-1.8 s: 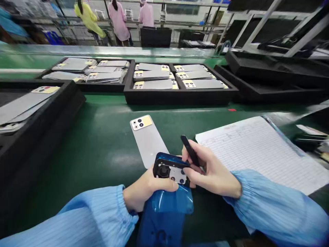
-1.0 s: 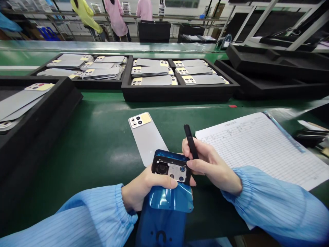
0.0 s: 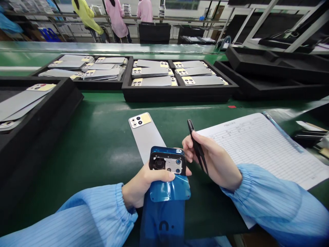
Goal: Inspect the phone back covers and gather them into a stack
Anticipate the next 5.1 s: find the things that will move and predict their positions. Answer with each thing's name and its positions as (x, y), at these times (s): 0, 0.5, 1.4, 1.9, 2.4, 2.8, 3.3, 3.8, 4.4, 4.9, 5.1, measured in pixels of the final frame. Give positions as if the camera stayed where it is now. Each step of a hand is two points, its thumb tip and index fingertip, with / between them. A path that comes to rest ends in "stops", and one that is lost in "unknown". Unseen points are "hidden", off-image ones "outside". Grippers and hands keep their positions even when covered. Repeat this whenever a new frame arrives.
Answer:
black tweezers: (197, 145) (198, 146) (195, 154) (195, 155) (194, 155) (193, 155) (194, 155) (193, 155) (193, 155) (200, 161) (200, 161)
left hand: (178, 177)/(186, 166) (180, 181)/(189, 162) (180, 177)/(184, 148) (181, 177)/(187, 153) (180, 178)/(184, 149) (180, 178)/(187, 156) (180, 179)/(184, 152) (181, 179)/(190, 165) (181, 179)/(188, 163) (175, 174)/(186, 169) (175, 174)/(187, 167)
right hand: (192, 132)/(191, 150) (186, 141)/(194, 152) (173, 170)/(188, 163) (174, 170)/(189, 165) (175, 169)/(185, 163) (174, 169)/(184, 162) (175, 167)/(188, 163) (176, 171)/(188, 163) (174, 169)/(187, 162) (183, 144)/(195, 160) (182, 144)/(193, 159)

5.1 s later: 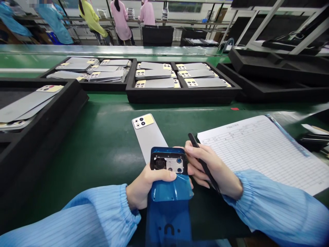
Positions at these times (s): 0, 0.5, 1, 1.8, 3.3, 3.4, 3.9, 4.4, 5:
black tweezers: (203, 162) (197, 152) (197, 153) (197, 150) (192, 151) (193, 151) (194, 149) (187, 156) (224, 130)
bunch of phone back covers with blue film lining: (169, 192) (169, 192) (170, 194) (169, 194) (171, 192) (171, 191) (174, 187) (168, 176) (167, 189)
left hand: (178, 174)/(190, 168) (179, 175)/(189, 169) (182, 178)/(189, 160) (183, 179)/(194, 174) (173, 154)/(192, 175) (171, 153)/(192, 178) (184, 176)/(189, 168) (170, 151)/(170, 148) (166, 166)/(175, 158)
right hand: (185, 145)/(196, 160) (183, 148)/(192, 159) (181, 161)/(194, 162) (186, 154)/(194, 163) (175, 157)/(187, 156) (178, 151)/(189, 156) (180, 149)/(186, 152) (173, 169)/(176, 156) (203, 133)/(209, 107)

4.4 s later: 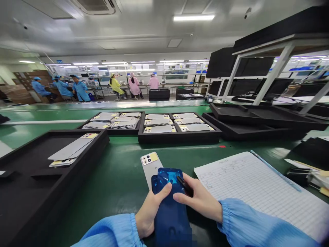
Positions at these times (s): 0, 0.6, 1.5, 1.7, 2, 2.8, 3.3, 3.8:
black tweezers: (185, 185) (205, 163) (190, 187) (190, 186) (190, 186) (191, 187) (201, 177) (202, 169)
bunch of phone back covers with blue film lining: (171, 206) (171, 217) (174, 208) (174, 208) (175, 208) (176, 206) (179, 201) (170, 206)
left hand: (171, 181)/(172, 180) (169, 194)/(176, 189) (171, 185)/(169, 177) (171, 184)/(170, 178) (171, 185)/(169, 177) (173, 191)/(169, 177) (170, 190)/(167, 176) (172, 191)/(176, 182)
right hand: (174, 196)/(176, 187) (191, 165)/(195, 147) (175, 196)/(173, 190) (175, 194)/(173, 190) (175, 193)/(173, 190) (176, 193)/(177, 191) (185, 177)/(185, 177) (188, 170)/(183, 159)

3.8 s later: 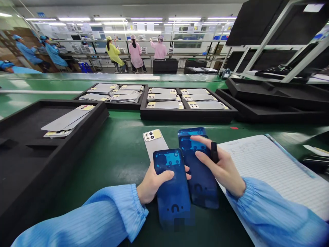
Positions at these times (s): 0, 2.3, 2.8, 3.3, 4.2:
bunch of phone back covers with blue film lining: (174, 185) (165, 164) (170, 176) (176, 189) (168, 172)
left hand: (178, 171)/(182, 162) (164, 166)/(170, 149) unknown

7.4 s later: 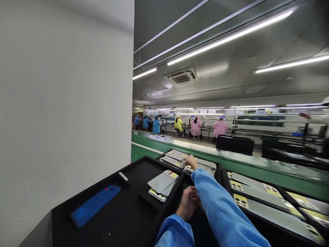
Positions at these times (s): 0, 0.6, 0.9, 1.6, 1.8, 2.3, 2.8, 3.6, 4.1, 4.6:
stack of silver phone back covers: (266, 212) (266, 212) (266, 212) (266, 212) (266, 212) (265, 212) (271, 208) outside (300, 242) outside
right hand: (182, 155)/(183, 155) (274, 212)/(272, 212) outside (264, 206)/(261, 202) (286, 210)/(285, 205) (281, 213)/(283, 211) (283, 209)/(285, 211) (288, 246)/outside outside outside

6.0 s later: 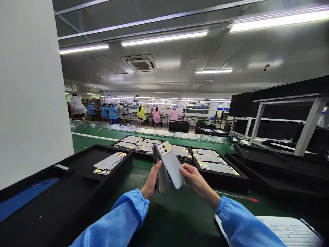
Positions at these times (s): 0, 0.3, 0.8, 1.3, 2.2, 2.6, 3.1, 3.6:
stack of silver phone back covers: (167, 167) (167, 171) (166, 176) (168, 176) (165, 178) (165, 180) (167, 178) (167, 182)
left hand: (161, 161)/(167, 163) (167, 166)/(168, 162) (165, 167)/(167, 166) unknown
right hand: (180, 169)/(180, 173) (170, 183)/(167, 185) (172, 183)/(172, 187) (174, 179)/(173, 183) (169, 187)/(171, 161) (165, 196)/(166, 165) (164, 205)/(166, 169) (164, 217)/(164, 174)

